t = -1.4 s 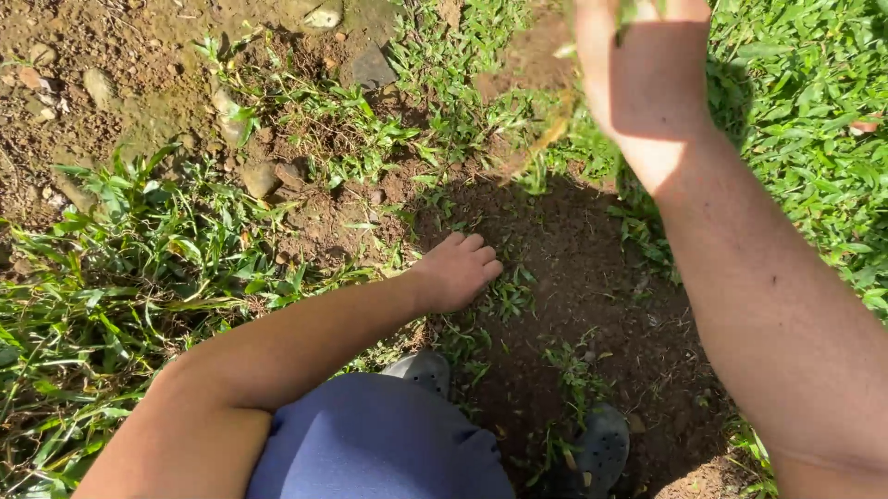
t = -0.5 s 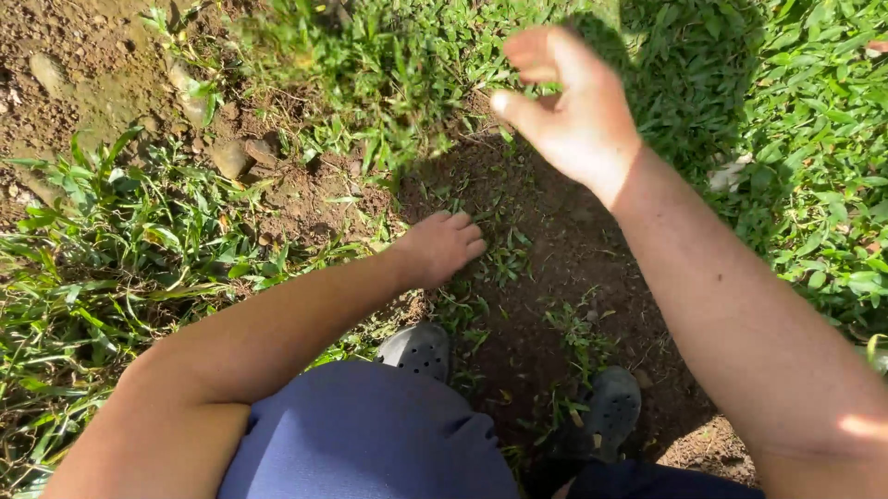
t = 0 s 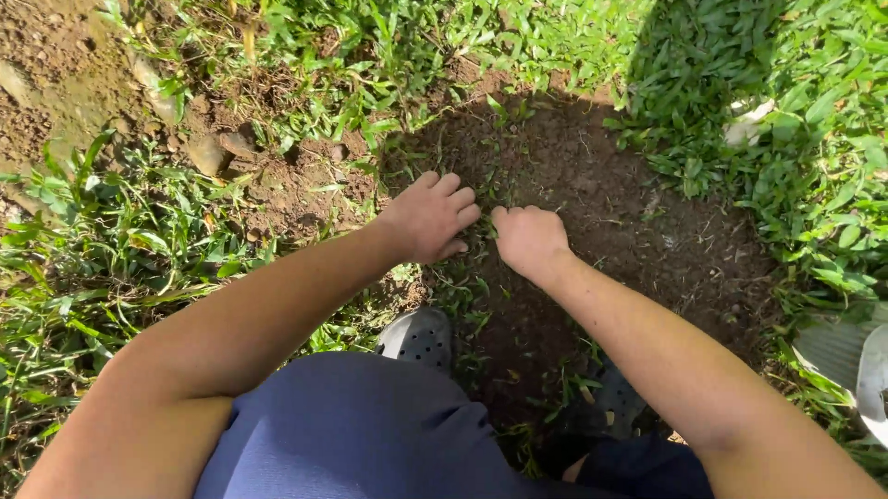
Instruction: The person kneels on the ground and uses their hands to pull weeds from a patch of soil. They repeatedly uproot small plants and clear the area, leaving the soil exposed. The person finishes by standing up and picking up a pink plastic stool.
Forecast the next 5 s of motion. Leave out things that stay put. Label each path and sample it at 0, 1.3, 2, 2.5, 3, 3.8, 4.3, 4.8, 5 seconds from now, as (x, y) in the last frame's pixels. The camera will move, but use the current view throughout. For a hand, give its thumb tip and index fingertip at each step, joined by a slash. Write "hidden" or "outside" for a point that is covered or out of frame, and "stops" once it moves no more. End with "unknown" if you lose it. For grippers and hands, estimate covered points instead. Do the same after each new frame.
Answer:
small handful of grass sprigs: (499, 222) (563, 300) (336, 99) hidden hidden hidden hidden hidden hidden
leafy grass tuft with roots: hidden hidden hidden hidden (707, 144) (671, 140) (688, 145) (783, 171) (733, 159)
left hand: (464, 250)/(464, 210) (476, 275)/(474, 269) (474, 271)/(481, 252) (597, 139)/(583, 138) (614, 234)/(620, 216) (653, 210)/(651, 195) (654, 222)/(651, 207) (823, 214)/(754, 172) (747, 173)/(699, 151)
right hand: (497, 235)/(508, 224) (564, 324)/(578, 297) (375, 144)/(397, 76) (788, 171)/(796, 150) (644, 186)/(684, 130) (643, 158)/(648, 169) (692, 163)/(692, 185) (802, 163)/(766, 171) (800, 144)/(732, 148)

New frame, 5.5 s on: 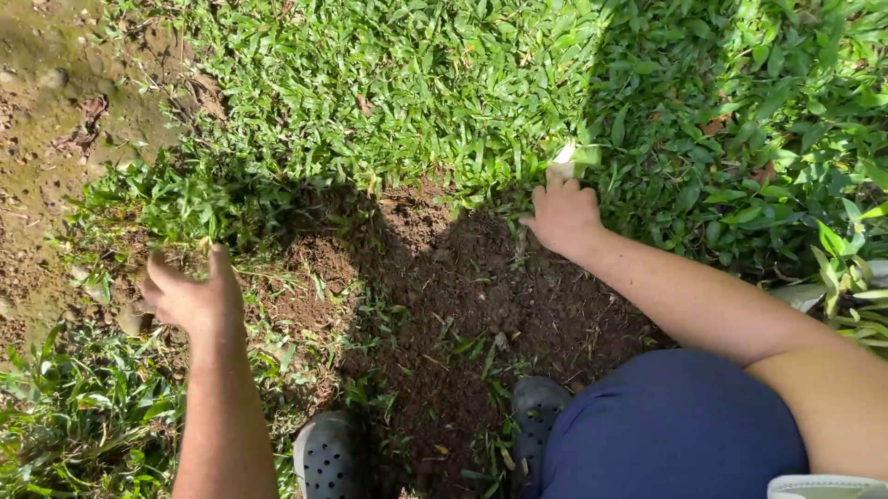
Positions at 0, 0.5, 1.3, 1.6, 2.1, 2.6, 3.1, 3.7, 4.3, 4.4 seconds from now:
small grass tuft with a brown leaf: hidden (477, 189) (475, 188) (408, 209) (85, 241) hidden hidden hidden hidden hidden
handful of green grass: hidden (528, 206) (539, 159) (509, 184) (184, 189) hidden hidden hidden hidden hidden
left hand: (228, 248)/(166, 252) (473, 235)/(478, 202) (479, 220)/(473, 232) (408, 226)/(397, 242) (112, 249)/(120, 247) (408, 240)/(396, 205) (383, 259)/(370, 239) (447, 258)/(438, 237) (468, 267)/(462, 250) (456, 260)/(449, 244)
right hand: (517, 224)/(549, 201) (514, 220)/(539, 243) (501, 198)/(538, 191) (504, 205)/(522, 212) (265, 183)/(265, 134) (524, 187)/(520, 148) (484, 191)/(493, 181) (526, 162)/(538, 184) (464, 129)/(471, 122) (369, 129)/(374, 125)

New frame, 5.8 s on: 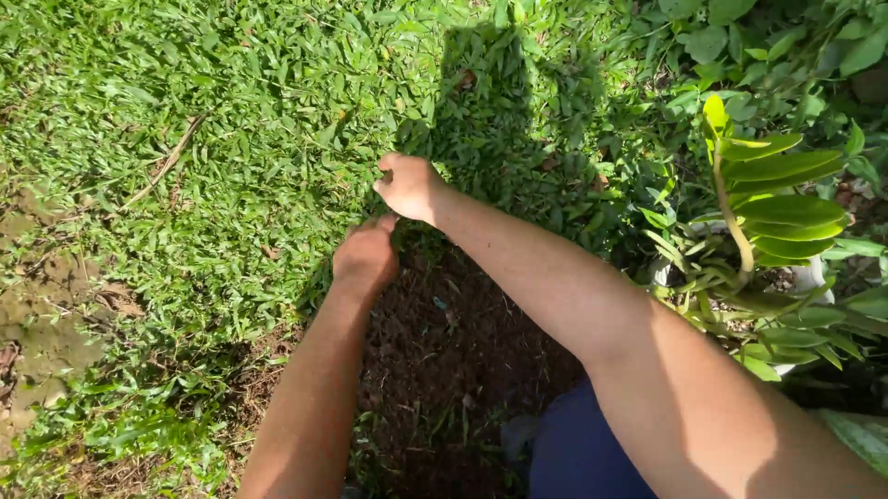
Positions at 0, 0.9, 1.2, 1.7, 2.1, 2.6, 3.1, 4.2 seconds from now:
bunch of leafy weeds: hidden hidden hidden hidden hidden (621, 219) (629, 236) (625, 216)
left hand: (392, 247)/(392, 229) (511, 249)/(525, 235) (500, 248)/(514, 236) (485, 214)/(494, 197) (473, 227)/(482, 211) (479, 225)/(487, 211) (486, 232)/(496, 219) (482, 225)/(491, 212)
right hand: (379, 184)/(384, 167) (567, 309)/(593, 308) (579, 319)/(573, 319) (562, 284)/(616, 296) (575, 245)/(630, 257) (589, 215)/(635, 235) (609, 250)/(612, 250) (597, 229)/(659, 240)

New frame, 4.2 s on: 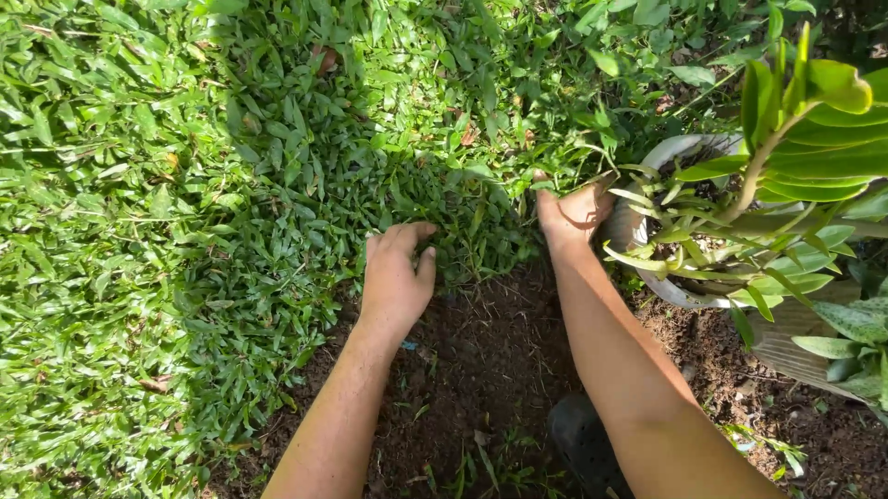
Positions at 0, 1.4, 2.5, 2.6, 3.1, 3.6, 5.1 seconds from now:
bunch of leafy weeds: (566, 166) (579, 138) (527, 167) (525, 164) (516, 181) (520, 200) (540, 220)
left hand: (429, 250)/(432, 228) (436, 255)/(443, 236) (407, 239)/(412, 214) (403, 240)/(409, 212) (426, 262)/(432, 235) (432, 287)/(432, 271) (436, 271)/(433, 260)
right hand: (541, 190)/(608, 182) (555, 182)/(576, 149) (493, 203)/(534, 175) (492, 205)/(530, 181) (477, 215)/(517, 195) (511, 238)/(513, 223) (529, 252)/(538, 239)

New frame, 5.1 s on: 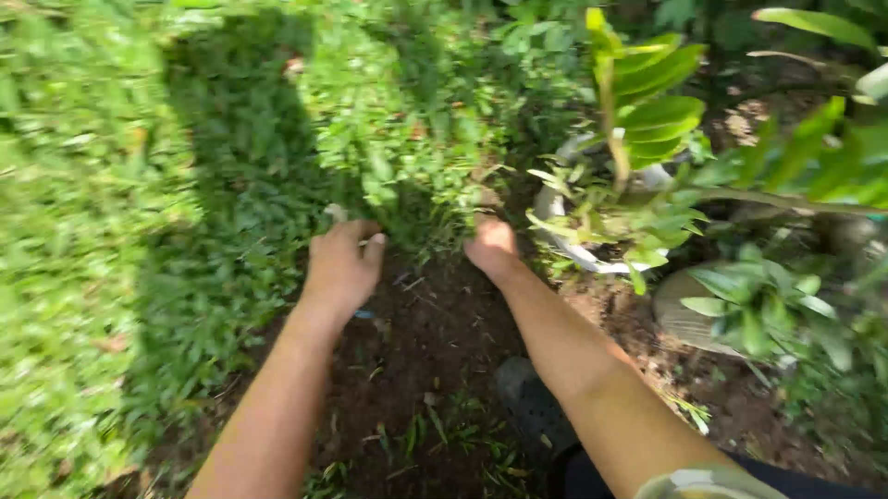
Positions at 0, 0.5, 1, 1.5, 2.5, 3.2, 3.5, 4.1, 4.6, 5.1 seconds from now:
bunch of leafy weeds: (475, 215) (324, 336) (167, 349) hidden hidden hidden hidden hidden hidden hidden
bunch of long trailing weeds: hidden hidden hidden (411, 197) (412, 196) outside outside outside stops
pale dry leaf: (336, 213) (336, 213) (336, 213) (336, 213) (336, 213) (84, 323) (48, 352) stops
left hand: (378, 235)/(376, 230) (326, 215)/(324, 213) (104, 184)/(122, 169) (267, 263)/(266, 253) (321, 289)/(316, 288) outside outside outside/(77, 448) outside (251, 358)/(258, 335)
right hand: (465, 244)/(474, 233) (317, 376)/(331, 390) (228, 352)/(239, 347) (390, 253)/(427, 186) (433, 234)/(439, 229) outside outside (153, 231)/(196, 216) (379, 227)/(342, 207) (387, 257)/(398, 190)

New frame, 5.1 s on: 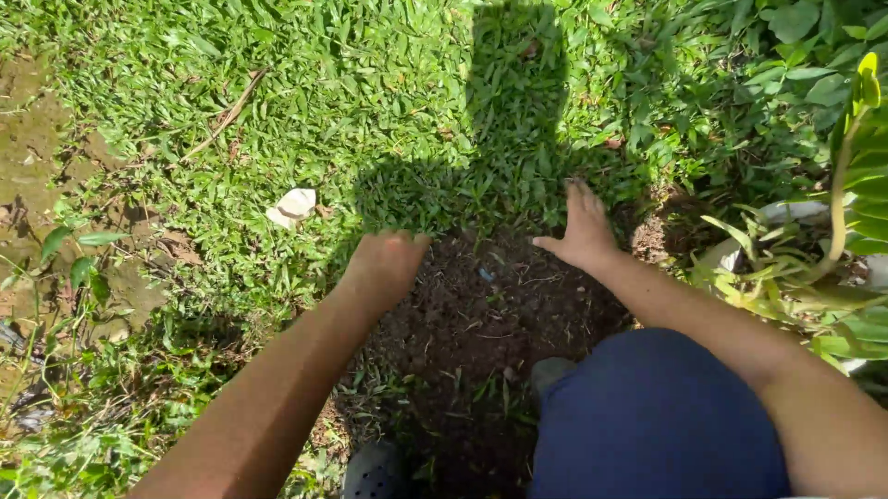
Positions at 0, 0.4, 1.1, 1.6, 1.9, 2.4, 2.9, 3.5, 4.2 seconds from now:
handful of thin grass blades: hidden (547, 169) (540, 172) (545, 170) (565, 158) (583, 160) (587, 173) (621, 192) (515, 130)
left hand: (401, 261)/(411, 248) (474, 253)/(462, 228) (491, 220)/(460, 191) (488, 222)/(467, 190) (468, 242)/(463, 198) (460, 237)/(463, 214) (485, 255)/(482, 227) (502, 267)/(496, 236) (481, 290)/(482, 258)
right hand: (533, 237)/(570, 184) (516, 213)/(528, 176) (515, 203)/(513, 190) (531, 167)/(541, 183) (545, 150)/(558, 165) (569, 150)/(574, 180) (578, 164)/(582, 196) (615, 182)/(618, 218) (488, 142)/(534, 127)

